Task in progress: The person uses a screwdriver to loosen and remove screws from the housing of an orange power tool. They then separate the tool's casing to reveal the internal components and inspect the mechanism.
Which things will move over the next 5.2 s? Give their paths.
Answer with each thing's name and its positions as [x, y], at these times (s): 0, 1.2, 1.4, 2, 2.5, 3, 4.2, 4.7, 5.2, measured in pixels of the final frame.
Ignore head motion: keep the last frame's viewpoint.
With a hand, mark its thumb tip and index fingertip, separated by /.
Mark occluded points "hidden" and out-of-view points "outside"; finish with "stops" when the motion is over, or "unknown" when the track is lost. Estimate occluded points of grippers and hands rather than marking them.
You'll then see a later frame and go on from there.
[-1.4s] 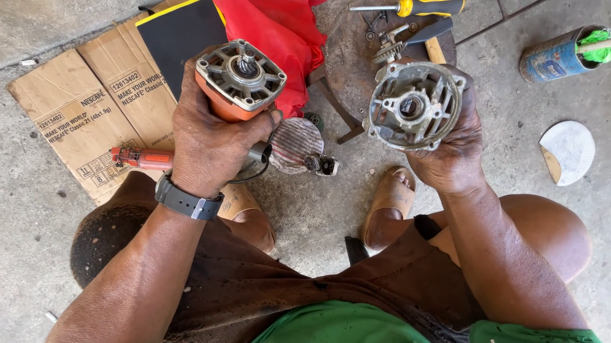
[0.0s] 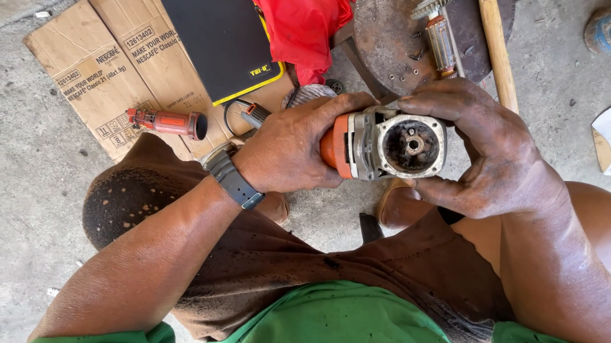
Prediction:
orange angle grinder body: [336, 146] [340, 146] [339, 147] [335, 156] [340, 162] [343, 156] [344, 154] [349, 142] [353, 134]
grey metal gear housing: [401, 145] [394, 121] [388, 106] [377, 86] [378, 86] [417, 152] [409, 149] [484, 118] [508, 107]
left hand: [354, 179]/[370, 101] [370, 190]/[379, 121] [370, 179]/[379, 114] [369, 161]/[375, 113] [373, 163]/[383, 122] [369, 185]/[371, 106] [359, 177]/[367, 107] [356, 170]/[361, 99] [359, 167]/[366, 90]
right hand: [404, 174]/[409, 105] [406, 169]/[412, 86] [401, 150]/[404, 69] [400, 123]/[387, 63] [409, 123]/[393, 68] [415, 189]/[417, 106] [396, 193]/[404, 108] [456, 166]/[478, 77] [493, 155]/[503, 63]

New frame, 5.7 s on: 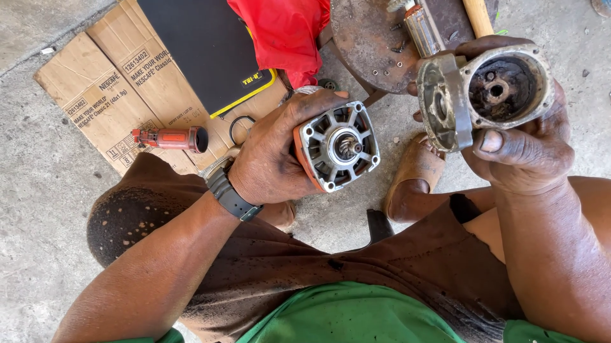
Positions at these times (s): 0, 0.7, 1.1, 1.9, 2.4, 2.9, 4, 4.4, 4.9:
orange angle grinder body: [332, 147] [335, 160] [339, 164] [342, 151] [338, 139] [332, 131] [332, 128] stops
grey metal gear housing: [484, 95] [491, 89] [489, 90] [481, 89] [476, 83] [474, 81] [476, 90] [491, 92] [489, 86]
left hand: [348, 179]/[338, 99] [350, 183]/[341, 111] [351, 183]/[347, 118] [353, 180]/[350, 107] [343, 168]/[345, 98] [339, 166]/[336, 93] [339, 162]/[334, 90] [340, 162]/[333, 87] [342, 162]/[331, 85]
right hand: [489, 145]/[469, 47] [507, 134]/[476, 40] [503, 135]/[473, 39] [521, 116]/[462, 47] [523, 106]/[457, 44] [520, 104]/[453, 45] [528, 114]/[450, 37] [548, 104]/[450, 38] [541, 95]/[449, 34]

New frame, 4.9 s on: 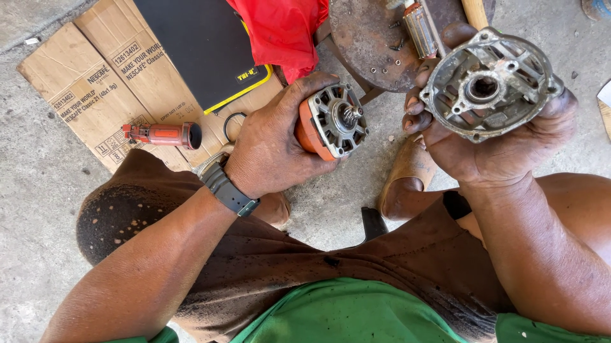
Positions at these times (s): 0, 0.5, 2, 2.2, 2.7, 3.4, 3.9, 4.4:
orange angle grinder body: [329, 122] [322, 118] [297, 127] [295, 128] [294, 127] [294, 125] [298, 111] [307, 122]
grey metal gear housing: [490, 85] [480, 70] [467, 53] [465, 52] [462, 51] [466, 23] [369, 25] [358, 23]
left hand: [340, 160]/[331, 81] [343, 157]/[326, 78] [328, 138]/[317, 84] [324, 136]/[315, 87] [321, 135]/[314, 86] [329, 143]/[316, 85] [329, 142]/[307, 87] [329, 160]/[306, 80]
right hand: [542, 95]/[450, 32] [530, 81]/[455, 40] [510, 55]/[457, 27] [508, 55]/[453, 22] [498, 57]/[451, 18] [430, 42]/outside [356, 56]/outside [347, 50]/outside

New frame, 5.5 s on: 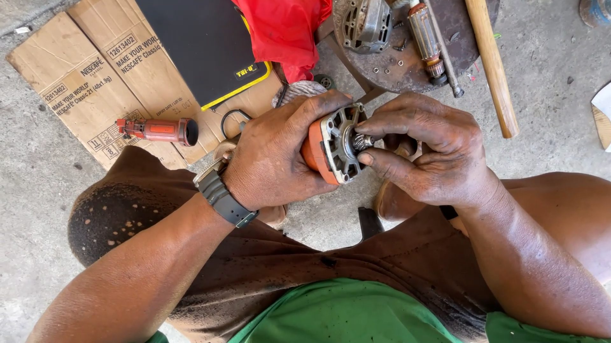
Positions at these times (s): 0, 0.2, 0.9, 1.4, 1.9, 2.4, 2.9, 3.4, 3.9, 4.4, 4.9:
right hand: [358, 160]/[365, 127] [360, 158]/[369, 127] [373, 147]/[379, 134] [370, 144]/[374, 129] [377, 142]/[378, 118] [365, 144]/[362, 125] [363, 149]/[364, 127] [363, 155]/[362, 130] [363, 162]/[367, 129] [363, 171]/[373, 127] [362, 161]/[363, 133]

